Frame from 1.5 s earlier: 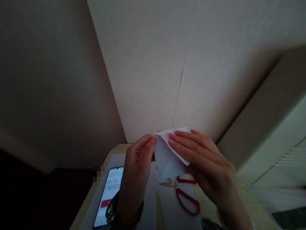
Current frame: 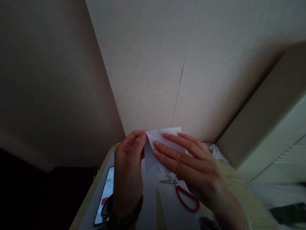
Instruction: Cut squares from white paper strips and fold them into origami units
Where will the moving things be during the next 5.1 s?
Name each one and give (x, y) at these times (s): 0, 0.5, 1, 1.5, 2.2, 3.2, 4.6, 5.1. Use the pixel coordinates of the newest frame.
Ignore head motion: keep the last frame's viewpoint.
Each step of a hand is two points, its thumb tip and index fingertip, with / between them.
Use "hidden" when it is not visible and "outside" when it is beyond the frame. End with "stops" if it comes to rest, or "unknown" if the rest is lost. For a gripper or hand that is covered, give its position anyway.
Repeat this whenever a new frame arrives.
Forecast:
white folded paper square: (165, 149) (164, 146) (165, 144) (163, 149) (162, 149) (186, 165) (190, 174) (197, 162)
left hand: (149, 132)/(151, 136) (148, 131)/(150, 137) (151, 131)/(152, 133) (151, 132)/(151, 134) (146, 133)/(146, 140) (177, 148)/(187, 151) (183, 157)/(200, 151) (181, 158)/(185, 155)
right hand: (172, 167)/(153, 155) (169, 166)/(149, 155) (170, 161)/(152, 151) (180, 159)/(159, 150) (169, 168)/(153, 156) (178, 154)/(186, 159) (187, 147)/(199, 157) (209, 136)/(214, 149)

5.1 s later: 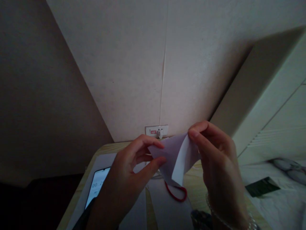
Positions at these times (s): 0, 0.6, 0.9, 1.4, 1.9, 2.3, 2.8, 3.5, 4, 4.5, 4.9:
white folded paper square: (176, 157) (177, 153) (179, 160) (174, 158) (176, 154) (179, 155) (176, 158) (168, 164) stops
left hand: (162, 154)/(164, 151) (173, 165)/(168, 156) (167, 156)/(162, 167) (164, 151)/(156, 142) (158, 143)/(162, 143) (158, 143)/(162, 147) (163, 145)/(158, 147) (161, 147)/(164, 146) (163, 148)/(169, 147) (162, 145)/(168, 148) (163, 145)/(167, 151)
right hand: (187, 129)/(192, 142) (188, 129)/(191, 142) (188, 131)/(192, 144) (187, 130)/(188, 139) (174, 140)/(176, 146) (176, 137)/(176, 143) (173, 143)/(177, 148) (169, 153)/(177, 163) (170, 143)/(174, 154) (170, 143)/(175, 154) (170, 145)/(173, 156)

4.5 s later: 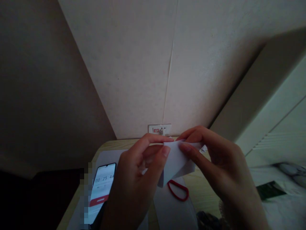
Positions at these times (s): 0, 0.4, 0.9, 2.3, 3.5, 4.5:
white folded paper square: (177, 161) (175, 162) (172, 154) (190, 154) (191, 150) (191, 148)
left hand: (169, 143)/(175, 146) (170, 143)/(174, 149) (156, 138)/(160, 148) (172, 159)/(174, 163) (177, 157)/(184, 155) (179, 169)/(184, 155)
right hand: (177, 141)/(182, 152) (176, 143)/(179, 155) (174, 143)/(183, 126) (184, 139)/(189, 138) (187, 131)/(189, 137) (190, 127)/(185, 132)

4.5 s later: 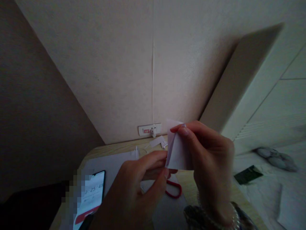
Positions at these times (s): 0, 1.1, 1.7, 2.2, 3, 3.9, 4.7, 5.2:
white folded paper square: (179, 148) (173, 141) (175, 139) (177, 139) (162, 132) (153, 120) (157, 127) (153, 125)
left hand: (169, 171)/(173, 155) (168, 156)/(177, 152) (173, 159)/(178, 149) (170, 154)/(180, 150) (153, 147)/(157, 143) unknown
right hand: (177, 126)/(171, 133) (166, 142)/(169, 141) (167, 140)/(173, 143) (167, 140)/(174, 145) (170, 143)/(173, 148) (187, 133)/(184, 137) (174, 140)/(183, 158) (179, 135)/(181, 156)

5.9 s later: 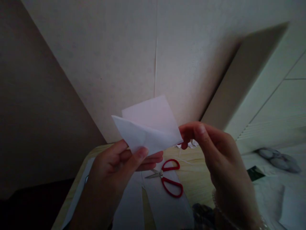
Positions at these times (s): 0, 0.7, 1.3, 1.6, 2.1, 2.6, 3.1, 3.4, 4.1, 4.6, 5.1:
white folded paper square: (149, 128) (169, 144) (165, 152) (173, 156) (164, 162) (166, 157) (167, 153) (167, 153) (149, 147) (149, 143) (168, 160)
left hand: (153, 143)/(154, 143) (165, 159)/(170, 162) (157, 154)/(158, 134) (156, 157)/(159, 164) (159, 146)/(161, 156) (163, 151)/(161, 151) (160, 150)/(162, 158) (161, 149)/(165, 158) (142, 138)/(140, 145) (137, 135)/(135, 142) (152, 153)/(158, 131)
right hand: (188, 122)/(176, 135) (168, 134)/(173, 128) (174, 132)/(176, 139) (177, 131)/(182, 139) (164, 147)/(163, 146) (163, 148)/(164, 143) (162, 151)/(164, 147) (161, 150)/(164, 145) (163, 147)/(170, 160) (164, 147)/(168, 152) (167, 143)/(172, 154)

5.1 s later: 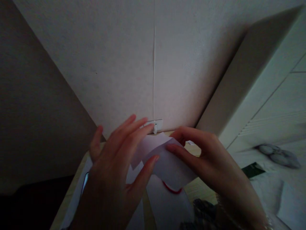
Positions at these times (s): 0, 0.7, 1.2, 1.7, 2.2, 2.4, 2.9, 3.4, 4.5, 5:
white folded paper square: (165, 158) (154, 177) (153, 182) (154, 183) (154, 184) (156, 185) (158, 184) (133, 139) (141, 125) (139, 121)
left hand: (149, 152)/(154, 129) (156, 151)/(159, 161) (160, 161)/(161, 166) (159, 161)/(160, 166) (161, 162)/(161, 167) (161, 164)/(161, 169) (163, 171)/(162, 171) (122, 129)/(118, 132) (121, 129)/(118, 131) (113, 129)/(114, 135)
right hand: (165, 141)/(169, 152) (159, 157)/(164, 168) (158, 163)/(162, 174) (155, 167)/(161, 176) (155, 167)/(161, 177) (154, 160)/(164, 177) (159, 152)/(163, 171) (190, 123)/(183, 122) (156, 139)/(149, 147) (157, 139)/(149, 145)

